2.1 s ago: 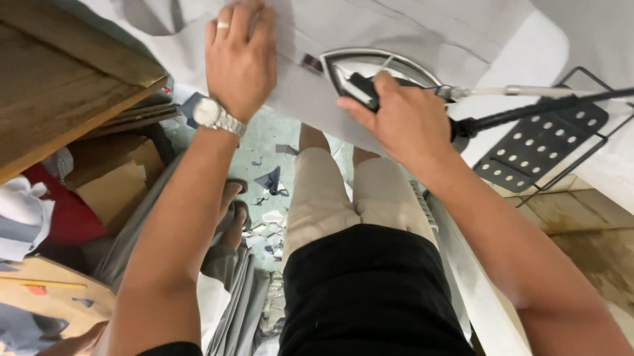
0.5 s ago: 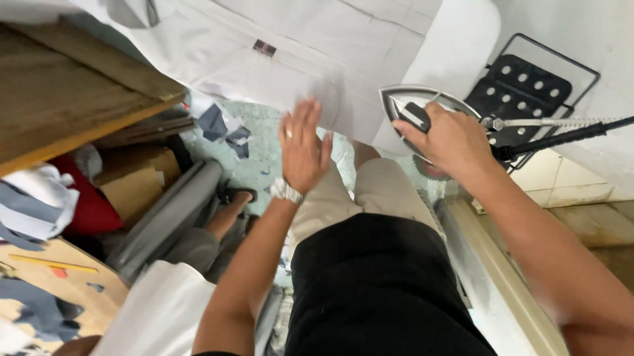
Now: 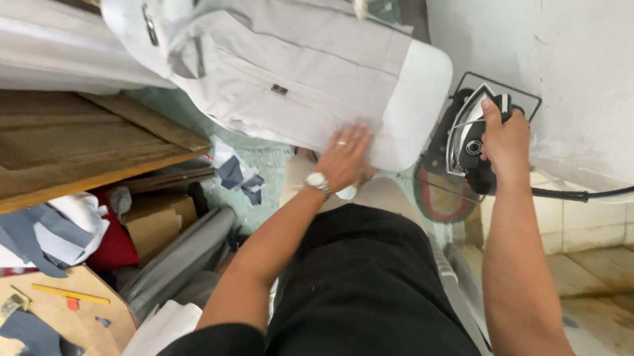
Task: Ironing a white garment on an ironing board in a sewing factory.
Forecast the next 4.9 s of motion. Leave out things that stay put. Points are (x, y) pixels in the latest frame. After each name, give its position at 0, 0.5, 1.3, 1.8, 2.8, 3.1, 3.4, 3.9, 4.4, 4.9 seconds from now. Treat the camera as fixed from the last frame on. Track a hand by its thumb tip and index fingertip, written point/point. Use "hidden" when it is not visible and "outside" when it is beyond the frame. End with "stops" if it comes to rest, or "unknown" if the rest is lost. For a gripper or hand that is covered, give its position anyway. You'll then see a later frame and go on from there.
steam iron with black handle: (480, 138) (463, 143) stops
off-white shirt with small dark label: (292, 74) (292, 74) (302, 71) (312, 71) (307, 61) (319, 69) (318, 66) (316, 72) (304, 63) (304, 63)
left hand: (361, 160)/(370, 132) (278, 121)/(272, 90) (225, 115)/(236, 116) (232, 54)/(213, 26) (199, 19)/outside (185, 27)/(166, 7) (260, 67)/(259, 38) (263, 102)/(266, 76) (254, 56)/(259, 30) (270, 85)/(266, 60)
right hand: (488, 101)/(494, 123) (489, 105)/(499, 108) (369, 200)/(376, 212) (366, 124)/(386, 112) (354, 105)/(374, 80) (319, 146)/(335, 116) (317, 149)/(337, 121) (349, 111)/(373, 87) (352, 107)/(369, 65) (342, 94)/(346, 71)

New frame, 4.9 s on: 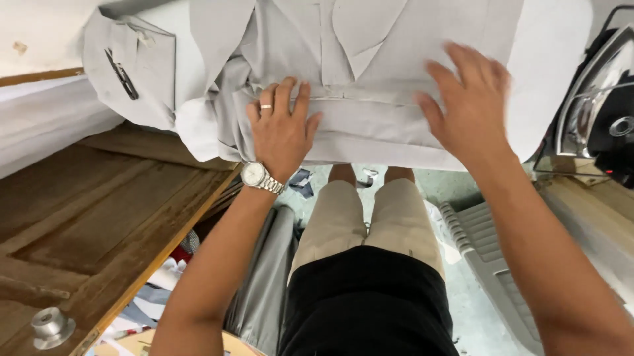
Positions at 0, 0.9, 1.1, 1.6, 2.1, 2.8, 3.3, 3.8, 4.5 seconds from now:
steam iron with black handle: (602, 111) (602, 111) (602, 111) (602, 111) (602, 111) (602, 111) (602, 111) (602, 111) (573, 105)
off-white shirt with small dark label: (357, 74) (356, 80) (360, 81) (357, 82) (360, 75) (347, 108) stops
left hand: (320, 112)/(307, 84) (324, 98)/(324, 78) (329, 96)/(327, 77) (327, 87)/(321, 80) (339, 93)/(344, 86) (444, 126)/(446, 94) (461, 128)/(462, 89) (466, 122)/(465, 86) (459, 123)/(461, 99)
right hand: (421, 97)/(424, 67) (422, 96)/(428, 74) (423, 90)/(425, 88) (411, 95)/(412, 89) (404, 75)/(406, 75) (558, 81)/(579, 67) (630, 88)/outside (608, 89)/outside (544, 120)/(590, 111)

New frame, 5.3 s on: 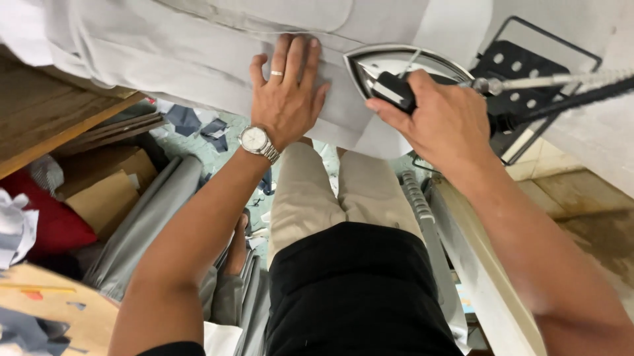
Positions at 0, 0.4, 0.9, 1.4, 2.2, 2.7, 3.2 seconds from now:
steam iron with black handle: (416, 91) (392, 73) (369, 64) (356, 57) (308, 38) (314, 38) (280, 30)
left hand: (328, 81)/(315, 39) (303, 68)/(284, 27) (273, 61)/(274, 21) (237, 49)/(240, 12) (176, 32)/outside unknown
right hand: (370, 103)/(422, 99) (338, 95)/(392, 86) (315, 94)/(372, 80) (301, 83)/(354, 66) (246, 61)/(302, 40) (254, 54)/(306, 36) (208, 56)/(265, 34)

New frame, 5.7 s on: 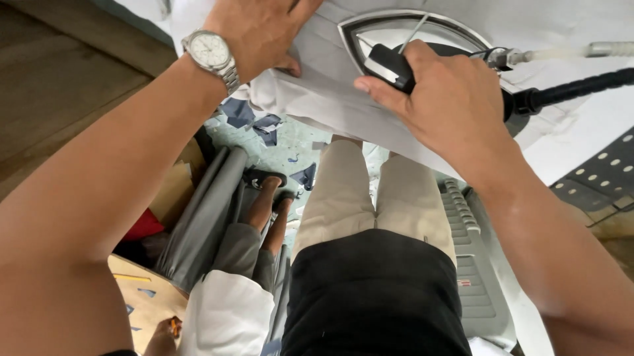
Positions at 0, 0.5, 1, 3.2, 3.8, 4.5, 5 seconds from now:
steam iron with black handle: (428, 64) (391, 45) (357, 20) (371, 30) (358, 29) (451, 65) (403, 41)
right hand: (363, 86)/(423, 79) (326, 58)/(387, 42) (288, 36)/(340, 10) (313, 52)/(371, 32) (290, 33)/outside (402, 80)/(459, 59) (349, 69)/(411, 48)

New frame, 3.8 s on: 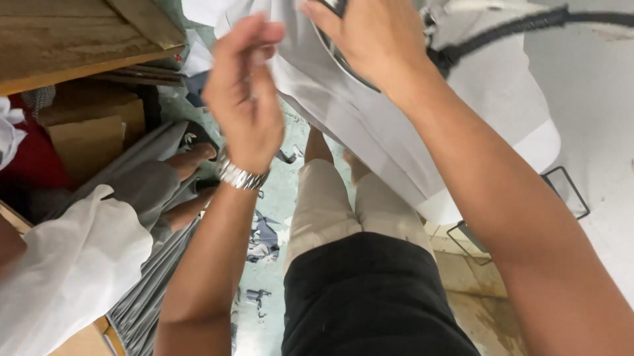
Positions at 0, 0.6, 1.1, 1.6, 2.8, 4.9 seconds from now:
steam iron with black handle: (371, 35) (430, 92) (400, 52) (364, 12) (496, 182) (476, 160)
left hand: (260, 56)/(268, 23) (325, 50)/(342, 17) unknown
right hand: (317, 12)/outside (390, 91)/(434, 93) (353, 65)/(403, 69) (312, 23)/(362, 25) (455, 184)/(479, 187) (423, 159)/(455, 165)

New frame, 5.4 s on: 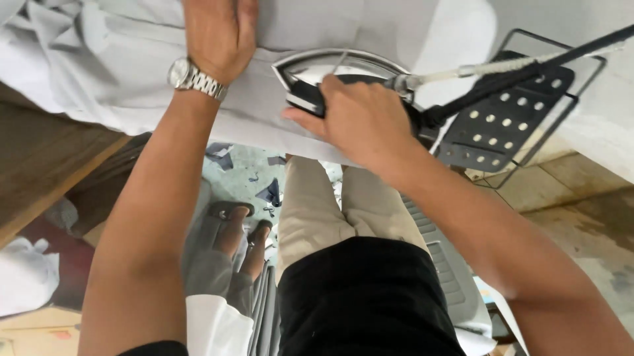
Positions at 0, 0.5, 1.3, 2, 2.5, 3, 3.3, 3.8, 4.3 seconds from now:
steam iron with black handle: (349, 91) (417, 106) (518, 138) (498, 142) stops
off-white shirt with small dark label: (258, 59) (258, 59) (258, 59) (258, 59) (259, 47) (288, 42) (285, 37) (270, 46) (225, 37)
right hand: (290, 114)/(340, 102) (370, 123)/(414, 113) (556, 99)/(544, 113) (502, 129)/(510, 123) (371, 170)/(382, 143) (383, 108)/(409, 109) (382, 120)/(406, 121) (369, 131)/(386, 131) (469, 128)/(480, 129)

